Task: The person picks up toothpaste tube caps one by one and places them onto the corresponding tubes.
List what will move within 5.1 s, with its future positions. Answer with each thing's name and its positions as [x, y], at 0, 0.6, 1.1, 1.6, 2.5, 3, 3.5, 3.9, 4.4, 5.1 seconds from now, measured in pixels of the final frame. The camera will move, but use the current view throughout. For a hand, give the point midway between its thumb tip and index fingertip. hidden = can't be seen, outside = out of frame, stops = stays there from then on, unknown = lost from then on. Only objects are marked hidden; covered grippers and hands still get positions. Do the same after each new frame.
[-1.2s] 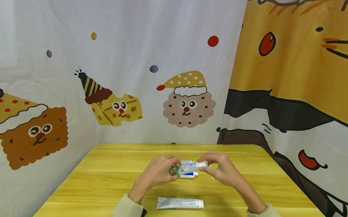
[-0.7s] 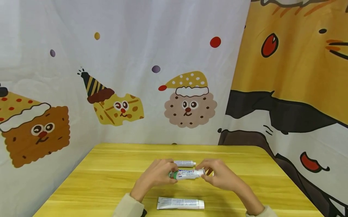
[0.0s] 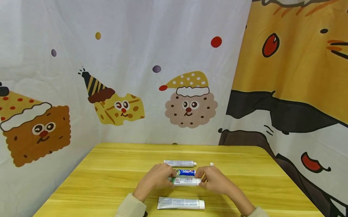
blue Crest toothpaste tube: [180, 172] [180, 172] [180, 172] [180, 172] [180, 172] [189, 170] [188, 167] [192, 160] [191, 162] [174, 167]
large white toothpaste cap: [216, 176] [216, 176] [216, 176] [216, 176] [216, 175] [217, 176] [219, 170] [218, 163] [212, 163] [209, 159]
left hand: [175, 186] [174, 189] [175, 190] [176, 187] [191, 175] [190, 176] [190, 172] [192, 164] [192, 167] [194, 171]
right hand: [198, 183] [199, 187] [198, 187] [200, 186] [214, 177] [216, 180] [216, 174] [215, 167] [208, 167] [208, 162]

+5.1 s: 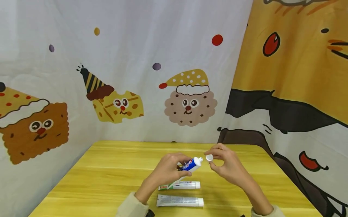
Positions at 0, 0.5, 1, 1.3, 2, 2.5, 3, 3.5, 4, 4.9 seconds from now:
large white toothpaste cap: [209, 157] [207, 157] [203, 161] [204, 162] stops

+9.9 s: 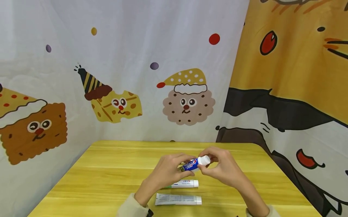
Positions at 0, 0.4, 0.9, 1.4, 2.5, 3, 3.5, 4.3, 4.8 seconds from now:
blue Crest toothpaste tube: [185, 167] [185, 163] [182, 160] [183, 163] [180, 167] [184, 169] stops
small white toothpaste tube: [179, 161] [179, 161] [179, 161] [179, 161] [179, 161] [179, 161] [181, 160] [182, 151] [182, 155]
large white toothpaste cap: [204, 160] [207, 155] [203, 159] [197, 165] [195, 170] stops
small white toothpaste cap: hidden hidden hidden hidden hidden [206, 160] [209, 161] [209, 152] [210, 156]
left hand: [196, 169] [189, 170] [180, 166] [174, 169] [173, 174] [177, 162] [182, 164] [184, 153] [185, 158]
right hand: [201, 164] [203, 159] [199, 161] [193, 167] [193, 172] [203, 159] [209, 164] [209, 154] [210, 158]

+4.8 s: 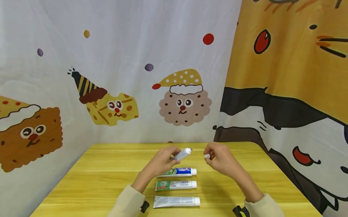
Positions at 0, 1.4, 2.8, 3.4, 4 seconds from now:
small white toothpaste tube: [179, 156] [181, 163] [183, 165] stops
small white toothpaste cap: [207, 156] [205, 155] [200, 160] stops
left hand: [182, 159] [184, 166] [186, 168] stops
right hand: [207, 158] [203, 156] [201, 162] [200, 161] [203, 162]

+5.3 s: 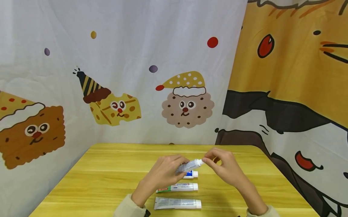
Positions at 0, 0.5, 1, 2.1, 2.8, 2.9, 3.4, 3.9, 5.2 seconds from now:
small white toothpaste tube: [186, 166] [186, 166] [186, 166] [186, 166] [186, 167] [186, 167] [186, 166] [187, 168] [183, 159]
left hand: [189, 169] [190, 170] [190, 170] [189, 170] [190, 170] [190, 170] [190, 169] [190, 172] [182, 162]
right hand: [204, 161] [205, 160] [206, 163] [208, 159] [205, 164] [205, 163] [204, 163] [203, 164] [193, 161]

